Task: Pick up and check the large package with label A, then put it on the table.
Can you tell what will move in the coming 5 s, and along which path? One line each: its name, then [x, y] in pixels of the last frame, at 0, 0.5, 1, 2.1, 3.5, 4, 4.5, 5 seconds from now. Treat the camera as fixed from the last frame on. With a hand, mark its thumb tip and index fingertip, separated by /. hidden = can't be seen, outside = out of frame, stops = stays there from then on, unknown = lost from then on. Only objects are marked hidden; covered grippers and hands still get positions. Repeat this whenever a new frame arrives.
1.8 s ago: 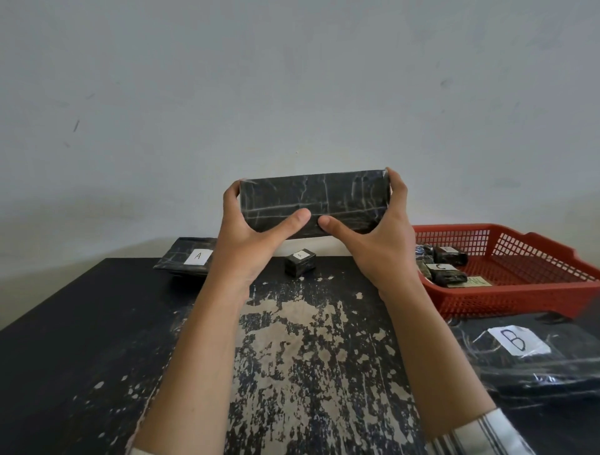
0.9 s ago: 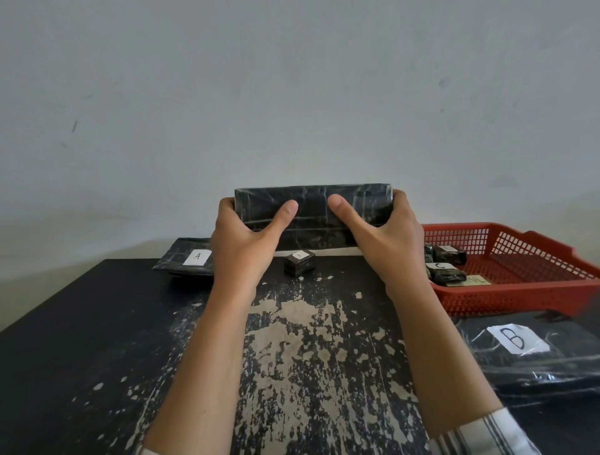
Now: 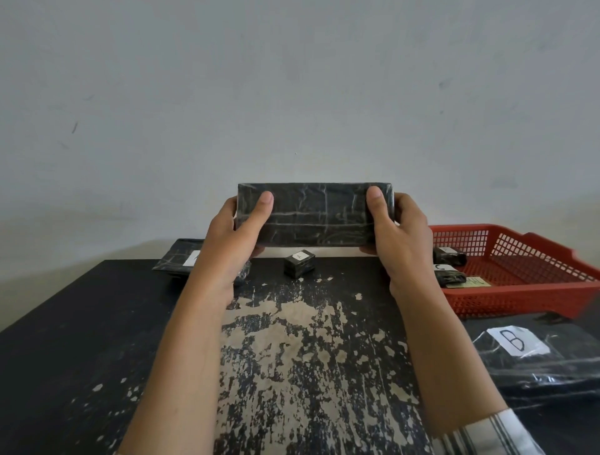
large black wrapped package labeled A: [315, 215] [306, 207] [311, 213] [315, 208] [306, 202] [304, 202] [301, 215] [331, 218]
left hand: [267, 189]/[266, 197] [258, 196]/[257, 198] [282, 226]/[254, 189] [306, 202]/[264, 188] [258, 199]/[266, 196] [254, 189]/[257, 190] [328, 247]/[296, 175] [353, 265]/[333, 181]
right hand: [376, 184]/[370, 201] [353, 207]/[359, 190] [341, 213]/[364, 190] [316, 207]/[372, 185] [353, 202]/[359, 175] [363, 201]/[359, 180] [330, 209]/[328, 184] [318, 232]/[317, 199]

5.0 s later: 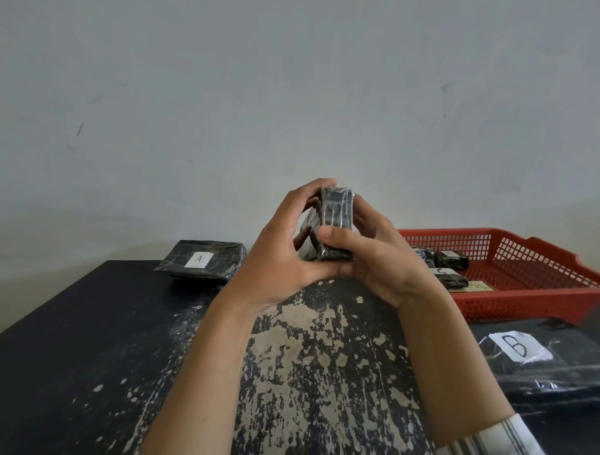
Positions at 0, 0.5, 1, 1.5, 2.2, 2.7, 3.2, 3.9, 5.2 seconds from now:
large black wrapped package labeled A: [332, 221] [334, 228] [332, 230] [335, 229] [310, 238] [321, 230] [322, 220] [330, 230] [298, 251]
left hand: [353, 268]/[334, 184] [346, 254]/[337, 195] [331, 239]/[337, 197] [333, 235]/[330, 181] [324, 254]/[313, 228] [325, 270]/[315, 199] [324, 264]/[316, 191] [338, 251]/[327, 203] [282, 200]/[312, 213]
right hand: [319, 235]/[318, 202] [333, 223]/[319, 203] [333, 206]/[318, 206] [334, 232]/[323, 198] [335, 219]/[325, 189] [324, 246]/[321, 193] [324, 236]/[316, 195] [327, 220]/[319, 199] [332, 239]/[318, 191]

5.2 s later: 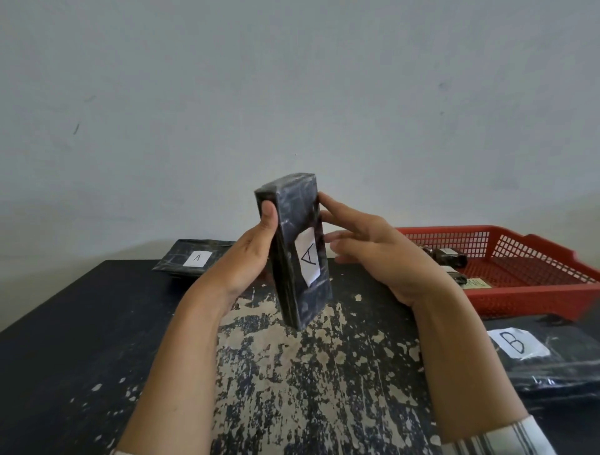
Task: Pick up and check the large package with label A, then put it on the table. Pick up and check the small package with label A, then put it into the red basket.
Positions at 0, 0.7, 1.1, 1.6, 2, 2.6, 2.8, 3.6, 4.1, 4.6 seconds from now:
large black wrapped package labeled A: [295, 250] [300, 287] [353, 348] [519, 437] [548, 439] [569, 431] stops
small black box labeled A: [302, 269] [302, 269] [302, 269] [302, 269] [302, 269] [302, 269] [302, 269] [295, 265] [294, 262] [297, 209]
left hand: [278, 198]/[310, 211] [296, 228]/[323, 249] unknown
right hand: [329, 237]/[315, 189] [337, 292]/[276, 233] [401, 402]/[355, 298] outside/[498, 396] outside/[526, 404] [451, 398]/[425, 368] [370, 370]/[351, 345] [291, 276]/[310, 261] [289, 267]/[305, 255] [295, 228]/[323, 189]

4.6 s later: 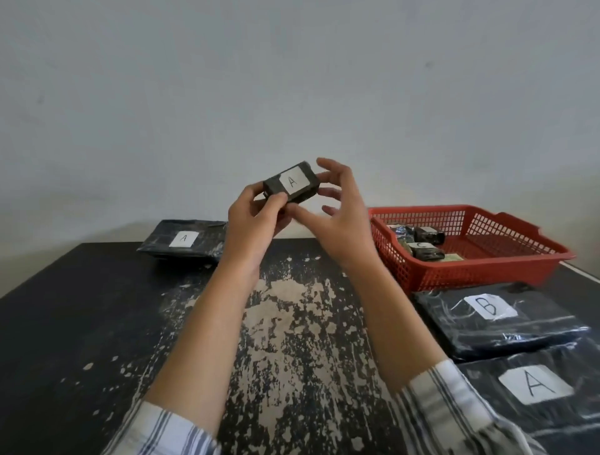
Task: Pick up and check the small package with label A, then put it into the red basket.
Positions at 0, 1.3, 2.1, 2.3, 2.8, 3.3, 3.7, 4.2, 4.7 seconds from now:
small black box labeled A: [292, 184] [328, 171] [328, 179] [324, 177] [319, 183] [326, 182] [326, 182] [319, 178] [326, 182]
left hand: [280, 194]/[280, 185] [326, 165]/[304, 147] [323, 175]/[322, 169] [318, 176]/[317, 167] [313, 169]/[311, 168] [321, 175]/[312, 165] [329, 179]/[308, 154] [307, 176]/[309, 167] [316, 165]/[313, 154]
right hand: [289, 203]/[316, 164] [336, 173]/[335, 169] [348, 163]/[334, 176] [339, 175]/[330, 174] [335, 186]/[329, 176] [346, 170]/[334, 180] [334, 189]/[333, 175] [329, 188]/[330, 162] [334, 184]/[335, 167]

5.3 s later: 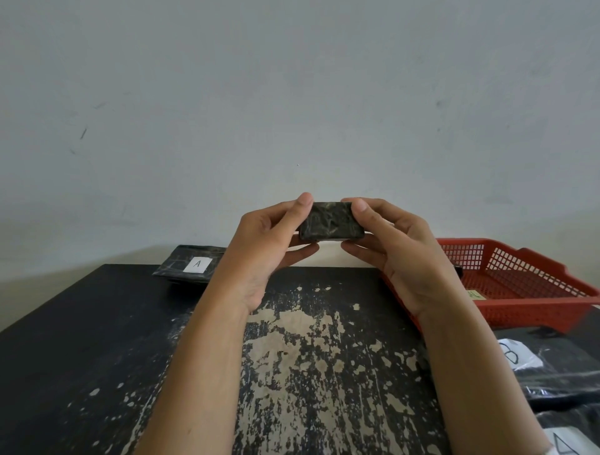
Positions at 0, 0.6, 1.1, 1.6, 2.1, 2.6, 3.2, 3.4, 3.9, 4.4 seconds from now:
left hand: [310, 196]/[325, 212] [329, 229]/[319, 205] [313, 196]/[332, 224] [322, 220]/[323, 200] [319, 214]/[320, 218] [321, 225]/[320, 217] [319, 225]/[318, 214] [301, 191]/[327, 215] [319, 222]/[324, 210] [322, 213]/[328, 211]
right hand: [362, 203]/[342, 206] [351, 221]/[343, 204] [343, 234]/[346, 200] [341, 223]/[340, 200] [346, 215]/[339, 205] [360, 204]/[339, 214] [348, 233]/[343, 214] [346, 239]/[342, 213] [352, 220]/[339, 203] [345, 230]/[339, 212]

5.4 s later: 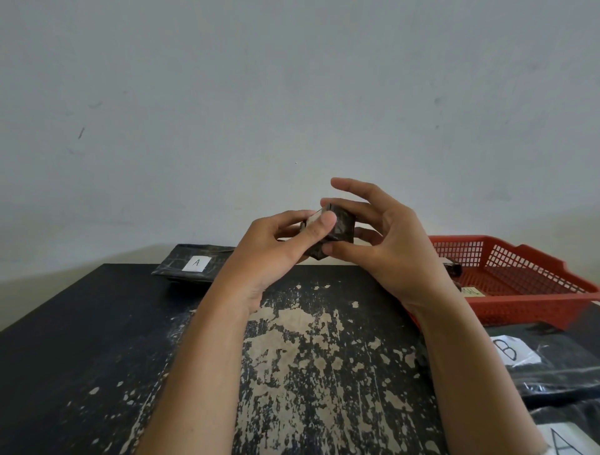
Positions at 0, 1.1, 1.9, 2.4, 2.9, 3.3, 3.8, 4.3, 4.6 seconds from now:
small black box labeled A: [329, 231] [334, 225] [328, 226] [329, 223] [329, 233] [333, 237] [333, 241] [318, 229] [350, 236]
left hand: [339, 209]/[329, 214] [331, 224]/[325, 207] [311, 196]/[326, 223] [322, 241]/[320, 200] [322, 227]/[328, 215] [327, 219]/[330, 217] [326, 217]/[322, 238] [302, 204]/[312, 245] [324, 208]/[338, 269]
right hand: [328, 252]/[335, 187] [347, 212]/[332, 208] [336, 255]/[336, 192] [350, 211]/[326, 212] [334, 229]/[328, 226] [339, 221]/[330, 231] [348, 202]/[326, 227] [305, 255]/[316, 198] [349, 252]/[344, 212]

